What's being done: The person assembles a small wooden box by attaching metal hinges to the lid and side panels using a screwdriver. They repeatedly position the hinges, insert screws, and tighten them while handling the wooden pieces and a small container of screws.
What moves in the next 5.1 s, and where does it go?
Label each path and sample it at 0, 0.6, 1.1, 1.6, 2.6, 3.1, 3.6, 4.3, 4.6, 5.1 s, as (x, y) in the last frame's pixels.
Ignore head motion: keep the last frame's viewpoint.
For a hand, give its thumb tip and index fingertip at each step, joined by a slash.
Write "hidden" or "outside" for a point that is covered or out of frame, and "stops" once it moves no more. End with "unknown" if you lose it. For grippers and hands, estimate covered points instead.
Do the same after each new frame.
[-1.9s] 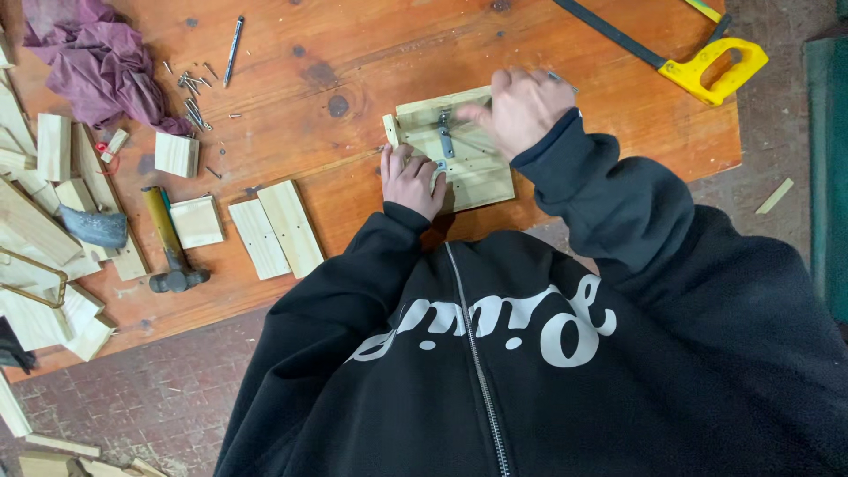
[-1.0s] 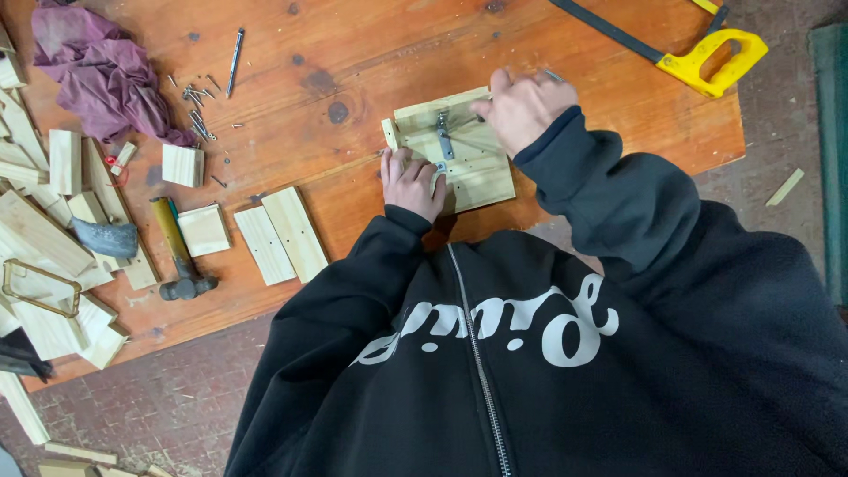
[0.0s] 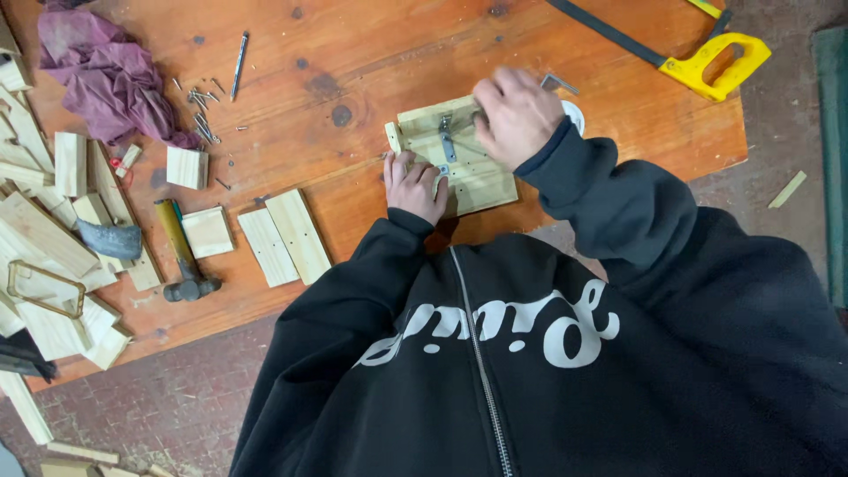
green and black screwdriver: (465, 123) (474, 115) (475, 110) (475, 109) (493, 110) (584, 155) (512, 161) (505, 124) stops
left hand: (445, 176)/(438, 173) (445, 175)/(439, 173) (444, 175)/(438, 173) (444, 176)/(438, 174) (446, 177)/(439, 173) (459, 193)/(451, 171) (497, 203)/(461, 162) (494, 195)/(460, 164) (495, 198)/(462, 163) (491, 206)/(462, 168)
right hand: (478, 115)/(484, 103) (470, 125)/(464, 93) (450, 119)/(470, 90) (452, 120)/(477, 82) (474, 106)/(491, 91) (574, 165)/(583, 146) (512, 179)/(527, 177) (442, 149)/(443, 144) (445, 148)/(446, 145) (449, 147)/(442, 144)

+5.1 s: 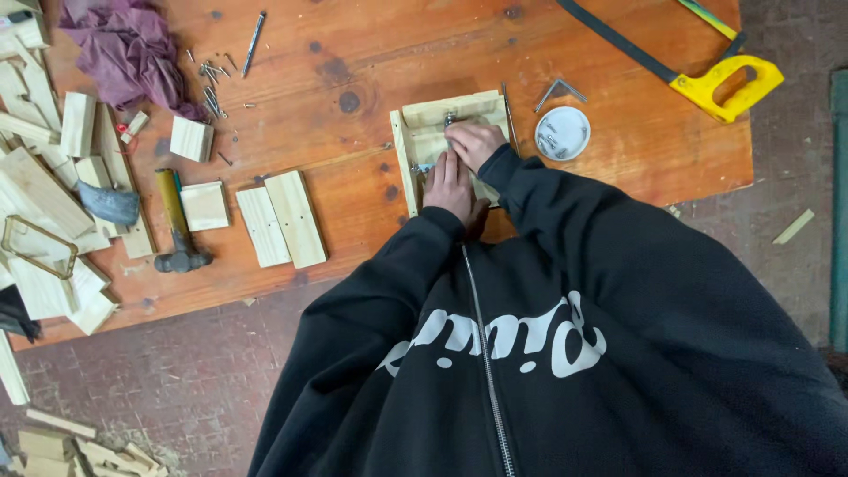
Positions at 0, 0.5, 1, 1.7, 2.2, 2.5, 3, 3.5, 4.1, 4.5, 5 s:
small wooden panel with metal bracket: (450, 109) (450, 109) (450, 109) (450, 109) (450, 109) (450, 109) (430, 106) (461, 63) (483, 129) (460, 171) (426, 150)
wooden box base with upright side: (432, 150) (432, 150) (432, 150) (432, 150) (432, 150) (432, 150) (432, 150) (418, 125) (390, 79) (398, 96) (398, 96)
left hand: (488, 202)/(462, 160) (488, 198)/(462, 160) (488, 200)/(462, 159) (483, 194)/(462, 158) (490, 177)/(465, 150) (491, 168)/(482, 162) (494, 180)/(468, 164) (473, 145)/(448, 131) (422, 111)/(419, 97) (467, 186)/(451, 166) (430, 173)/(419, 175)
right hand: (450, 138)/(443, 134) (449, 138)/(455, 128) (450, 139)/(444, 134) (546, 146)/(544, 138) (558, 128)/(560, 118) (469, 107)/(478, 78) (448, 108)/(448, 96) (475, 79)/(483, 58) (503, 135)/(495, 116) (463, 171)/(462, 159) (498, 162)/(505, 136)

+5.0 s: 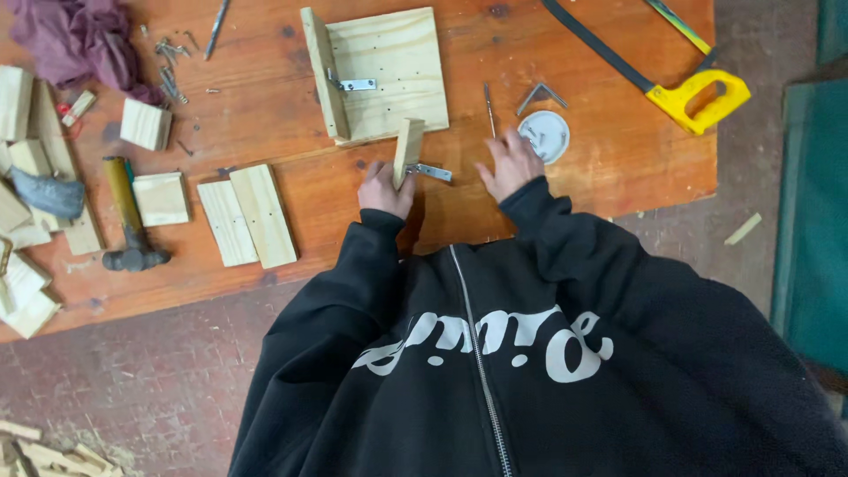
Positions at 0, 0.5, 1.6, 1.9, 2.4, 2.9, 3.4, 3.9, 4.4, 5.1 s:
green and black screwdriver: (492, 119) (508, 145) (492, 205) (494, 209) (494, 203) (493, 209) (494, 207) (494, 209) (496, 207) (492, 199)
small wooden panel with metal bracket: (408, 151) (414, 144) (403, 172) stops
left hand: (412, 175)/(400, 176) (419, 167)/(404, 163) (412, 198)/(399, 188) stops
right hand: (480, 167)/(488, 141) (523, 166)/(516, 150) (508, 206)/(493, 202) (509, 202)/(508, 218) (509, 202)/(502, 191) (508, 210)/(501, 199) (508, 207)/(505, 199) (507, 211)/(506, 205) (509, 200)/(524, 213) (509, 201)/(506, 188)

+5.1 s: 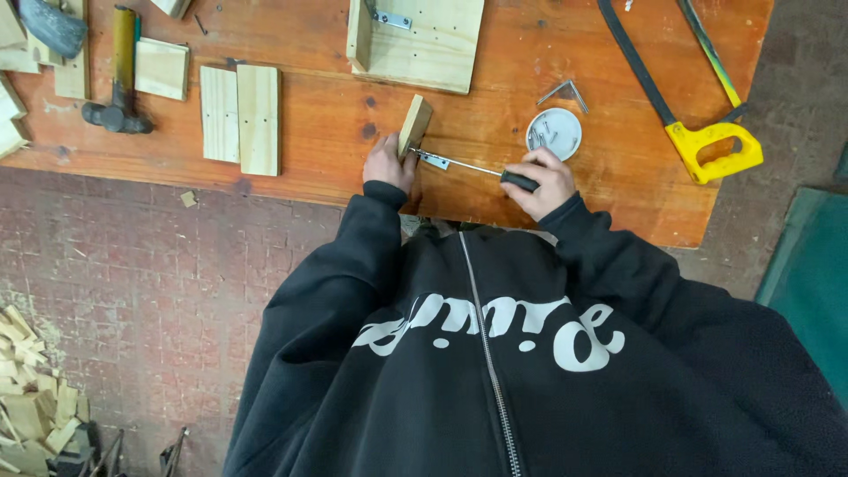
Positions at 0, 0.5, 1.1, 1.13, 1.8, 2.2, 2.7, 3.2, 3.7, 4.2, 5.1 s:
green and black screwdriver: (488, 171) (488, 175) (489, 176) (489, 177) (490, 179) (489, 180) (486, 181) (509, 168) (504, 134) (523, 125) (523, 125)
right hand: (504, 182)/(506, 168) (501, 188)/(508, 172) (507, 181)/(504, 181) (508, 182)/(505, 181) (506, 188)/(505, 173) (508, 184)/(504, 179) (504, 192)/(498, 182) (517, 183)/(517, 172) (495, 145)/(505, 139) (433, 163)/(433, 155) (504, 154)/(508, 151)

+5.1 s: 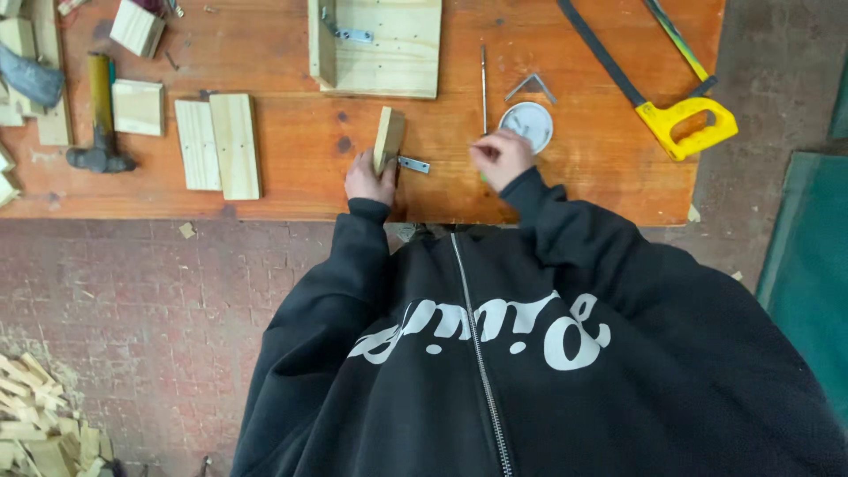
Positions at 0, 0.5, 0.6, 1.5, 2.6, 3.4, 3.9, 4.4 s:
green and black screwdriver: (485, 103) (485, 103) (485, 103) (486, 166) (473, 174) stops
small wooden panel with metal bracket: (388, 139) (438, 129) (436, 131) (392, 138) stops
left hand: (392, 163)/(380, 155) (443, 150)/(425, 130) (443, 152)/(424, 131) (395, 160)/(376, 140) (400, 164)/(382, 138) stops
right hand: (472, 151)/(475, 148) (522, 137)/(528, 128) (508, 144)/(516, 133) (509, 175)/(506, 165) (494, 174)/(494, 185) (487, 188)/(485, 178) (486, 184)/(496, 177) (485, 183)/(488, 175)

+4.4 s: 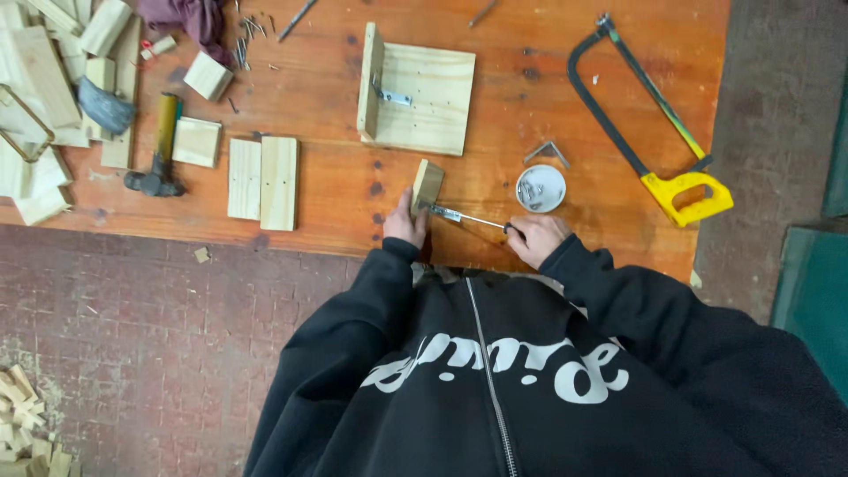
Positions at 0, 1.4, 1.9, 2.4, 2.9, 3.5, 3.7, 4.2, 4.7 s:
green and black screwdriver: (493, 225) (493, 222) (494, 219) (494, 220) (494, 225) (495, 226) (495, 229) (519, 212) (493, 194)
left hand: (428, 210)/(413, 187) (426, 210)/(412, 190) (426, 210)/(410, 188) (427, 210)/(411, 188) (428, 209)/(411, 189) (428, 209)/(411, 188) (429, 210)/(411, 188) (427, 210)/(410, 189) (442, 216)/(429, 193)
right hand: (508, 232)/(510, 226) (511, 232)/(509, 219) (510, 226)/(509, 216) (510, 233)/(517, 214) (508, 233)/(517, 221) (510, 232)/(517, 228) (503, 240)/(510, 225) (523, 224)/(525, 217) (488, 206)/(498, 203)

